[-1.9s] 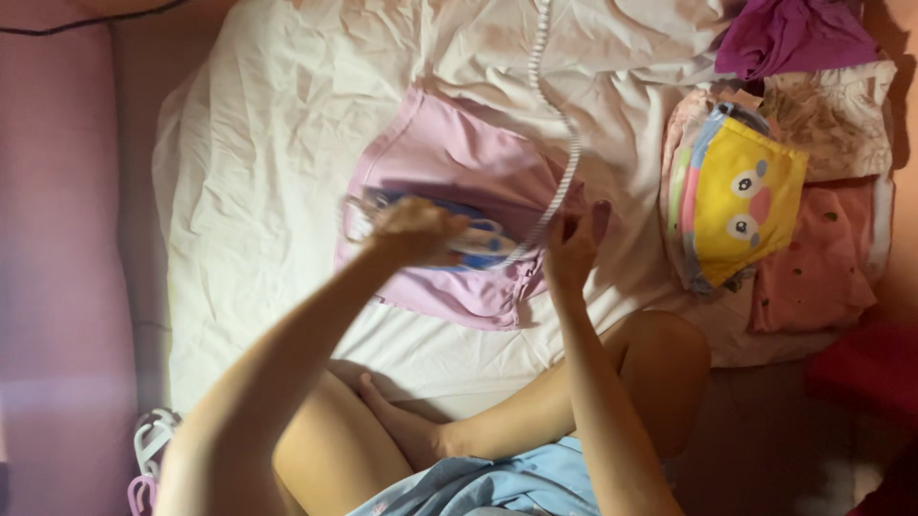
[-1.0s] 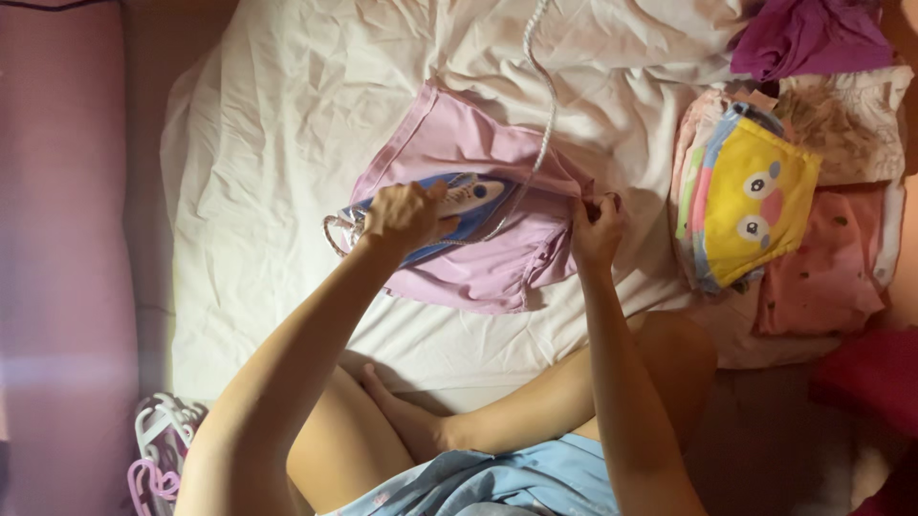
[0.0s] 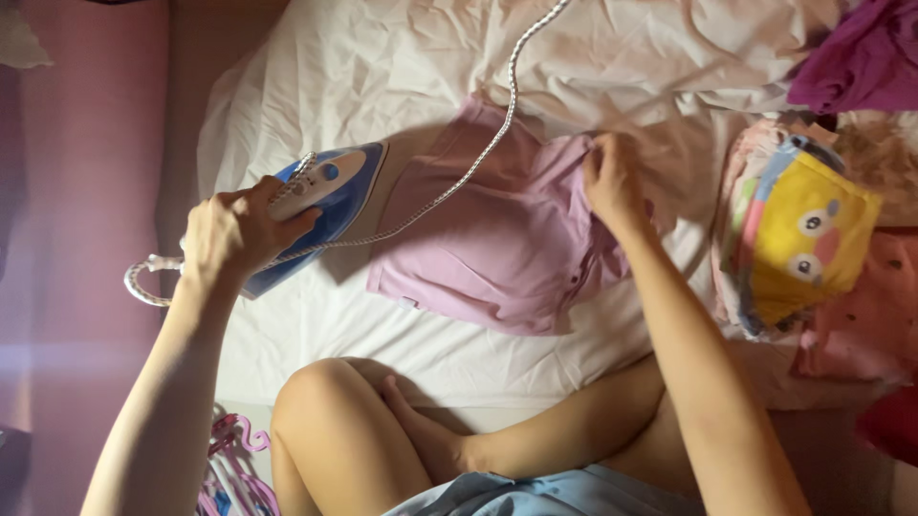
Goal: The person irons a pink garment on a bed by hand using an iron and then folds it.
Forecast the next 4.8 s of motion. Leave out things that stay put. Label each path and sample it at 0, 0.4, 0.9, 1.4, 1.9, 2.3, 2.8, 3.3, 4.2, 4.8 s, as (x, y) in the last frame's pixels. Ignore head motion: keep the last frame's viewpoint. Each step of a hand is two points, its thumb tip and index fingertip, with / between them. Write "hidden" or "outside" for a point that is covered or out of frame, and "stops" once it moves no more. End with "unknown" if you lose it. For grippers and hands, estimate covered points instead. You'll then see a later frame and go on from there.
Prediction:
blue and white iron: (304, 212) (315, 195) (414, 223) (459, 230) (469, 223) (511, 227) (418, 212) (460, 214) (192, 196) (224, 245)
light pink sleeveless top: (495, 229) (519, 181) (547, 174) (541, 168) (542, 166) (528, 163) (533, 165) (532, 163) (523, 173) (523, 173)
left hand: (314, 215)/(285, 179) (328, 201)/(300, 159) (428, 232)/(410, 195) (473, 256)/(469, 219) (481, 247)/(481, 211) (530, 256)/(530, 220) (437, 240)/(436, 202) (472, 231)/(464, 195) (204, 218)/(171, 209) (258, 270)/(235, 258)
right hand: (588, 151)/(597, 144) (638, 92)/(671, 69) (596, 258)/(597, 261) (607, 268)/(607, 269) (605, 274)/(608, 273) (599, 272)/(600, 269) (598, 276)/(603, 269) (603, 277)/(620, 280) (454, 208)/(477, 168) (432, 210)/(439, 178)

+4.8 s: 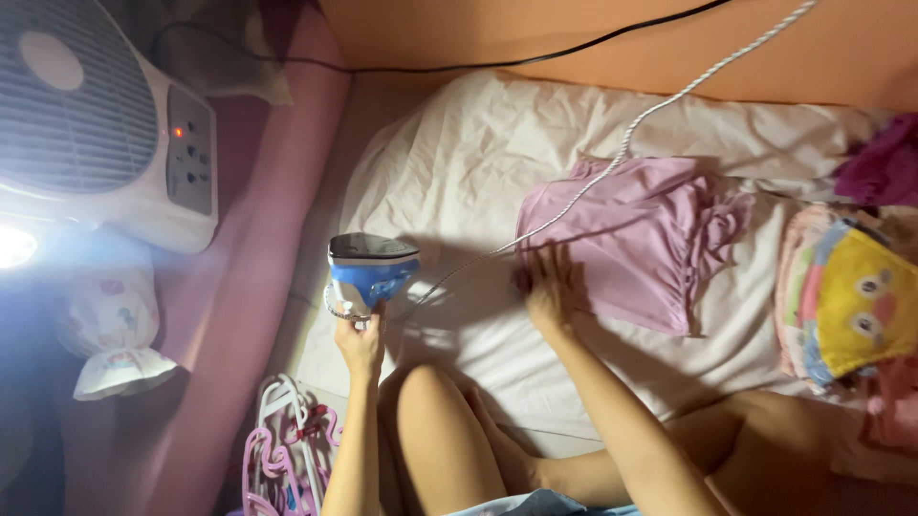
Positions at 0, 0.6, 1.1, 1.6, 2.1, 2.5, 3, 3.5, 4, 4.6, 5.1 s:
blue and white iron: (367, 275) (386, 338) stops
light pink sleeveless top: (624, 241) (647, 299) (656, 319) (659, 320) (734, 418) (781, 466) (805, 506) (667, 369) (725, 318) (580, 380) (667, 370)
left hand: (377, 303)/(359, 292) (582, 342)/(577, 356) (607, 361)/(611, 375) (582, 338)/(587, 333) outside outside outside (563, 315)/(564, 302) (453, 320)/(483, 318) (793, 451)/(776, 426) (520, 490)/(523, 397)
right hand: (520, 273)/(530, 246) (620, 377)/(615, 381) (611, 404)/(616, 394) (743, 363)/(764, 367) (674, 361)/(679, 344) (710, 357)/(709, 334) (725, 389)/(711, 367) (792, 383)/(758, 359) outside (753, 361)/(755, 342) outside

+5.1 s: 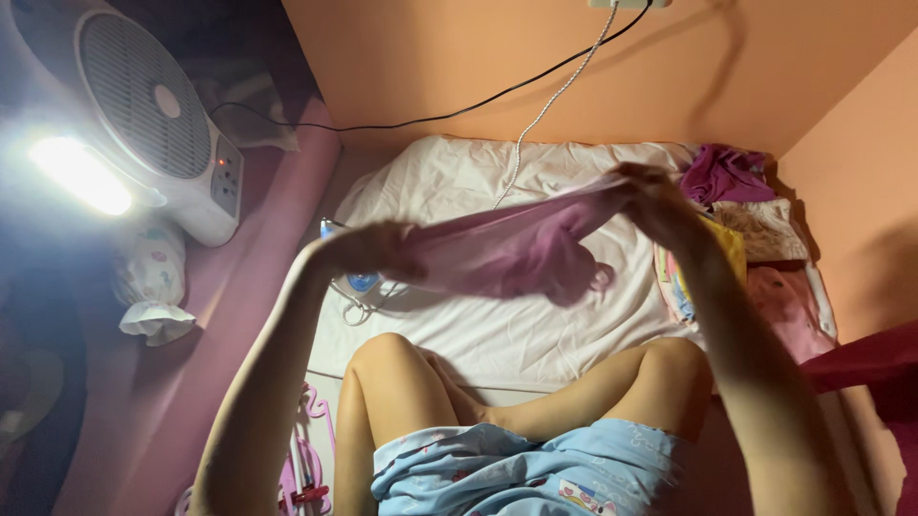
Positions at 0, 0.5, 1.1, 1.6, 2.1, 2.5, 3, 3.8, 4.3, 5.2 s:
light pink sleeveless top: (516, 251) (503, 276) (477, 226) (572, 205) (588, 157) (584, 205) (611, 170) (547, 255) (538, 244) (528, 283)
left hand: (423, 279)/(428, 245) (400, 261)/(394, 245) (380, 160)/(374, 139) (447, 166)/(447, 162) (450, 114)/(427, 90) (460, 175)/(452, 166) (484, 146)/(481, 139) (461, 283)/(461, 280) (443, 268)/(439, 269) (444, 319)/(439, 319)
right hand: (619, 191)/(607, 186) (596, 305)/(599, 304) (646, 255)/(639, 248) (705, 198)/(698, 182) (782, 116)/(777, 120) (751, 146)/(752, 147) (781, 117)/(780, 111) (633, 318)/(634, 312) (614, 290)/(619, 288) (602, 359)/(605, 351)

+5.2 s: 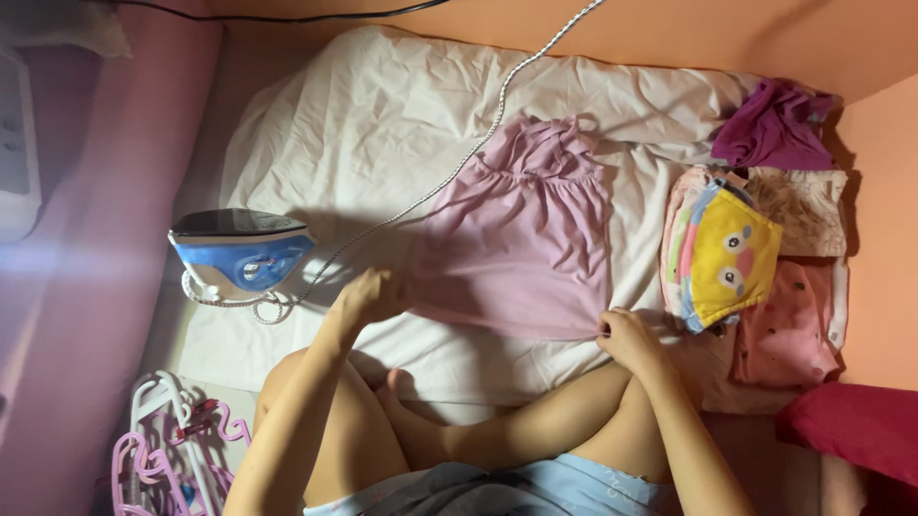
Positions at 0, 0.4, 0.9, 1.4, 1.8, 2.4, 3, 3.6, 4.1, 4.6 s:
left hand: (408, 293)/(401, 291) (443, 215)/(440, 206) (402, 192)/(393, 190) (461, 172)/(457, 166) (440, 155)/(436, 143) (402, 234)/(396, 229) (409, 273)/(400, 273) (416, 283)/(409, 286) (395, 292)/(383, 296) (307, 300)/(210, 277)
right hand: (599, 338)/(603, 328) (600, 349)/(602, 342) (592, 353)/(602, 343) (598, 187)/(608, 188) (609, 169)/(615, 167) (552, 259)/(571, 234) (587, 277)/(602, 254) (457, 135)/(461, 118) (459, 158)/(461, 138) (344, 252)/(345, 236)

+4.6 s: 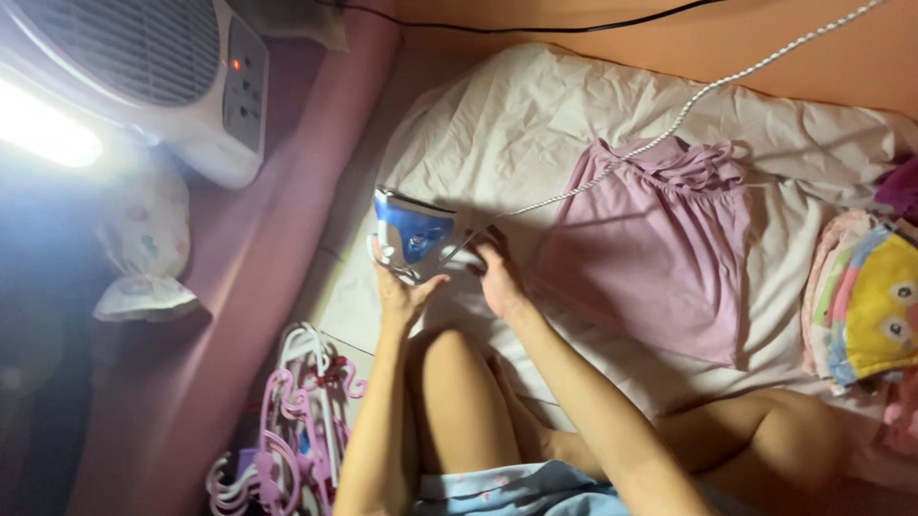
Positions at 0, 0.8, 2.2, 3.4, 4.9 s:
blue and white iron: (410, 234) (566, 271) (587, 218) (614, 297) (601, 287)
light pink sleeveless top: (648, 251) (648, 251) (648, 251) (652, 258) (672, 263)
left hand: (446, 280)/(378, 240) (585, 247)/(576, 210) (595, 186)/(594, 157) (604, 330)/(630, 302) (585, 319)/(607, 289)
right hand: (485, 244)/(485, 229) (700, 254)/(716, 237) (707, 252)/(740, 228) (723, 373)/(730, 377) (746, 266)/(763, 266)

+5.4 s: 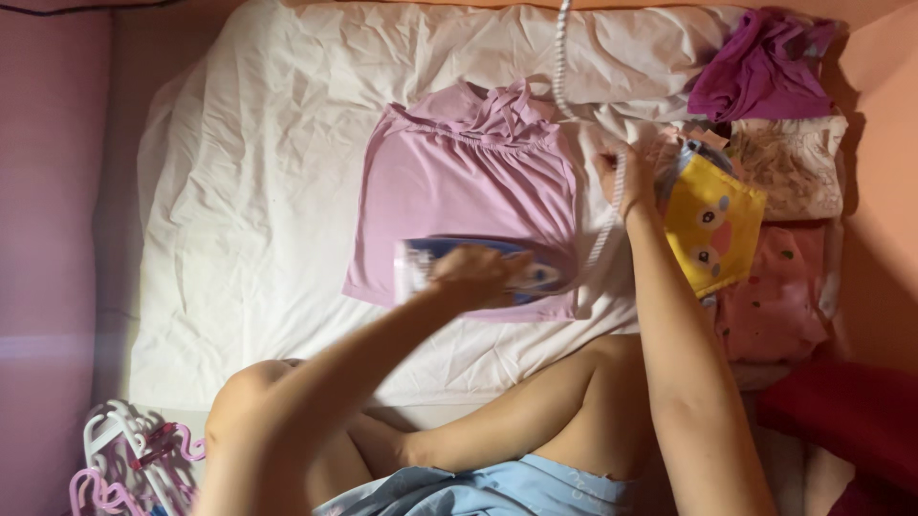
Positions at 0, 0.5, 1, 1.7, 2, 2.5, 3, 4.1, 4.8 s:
blue and white iron: (480, 272) (417, 266) (422, 257) (412, 222) (463, 206) (420, 217) (403, 200) (297, 213) (212, 182)
left hand: (514, 298)/(523, 257) (444, 287)/(453, 242) (456, 267)/(452, 227) (442, 228)/(444, 196) (501, 214)/(497, 182) (452, 220)/(449, 182) (433, 188)/(430, 149) (310, 195)/(304, 160) (222, 207)/(182, 201)
right hand: (597, 159)/(599, 158) (560, 138)/(563, 131) (576, 133)/(583, 126) (585, 181)/(585, 188) (572, 149)/(582, 147) (575, 122)/(580, 116) (566, 172)/(572, 179) (566, 173)/(582, 164) (459, 197)/(483, 162)

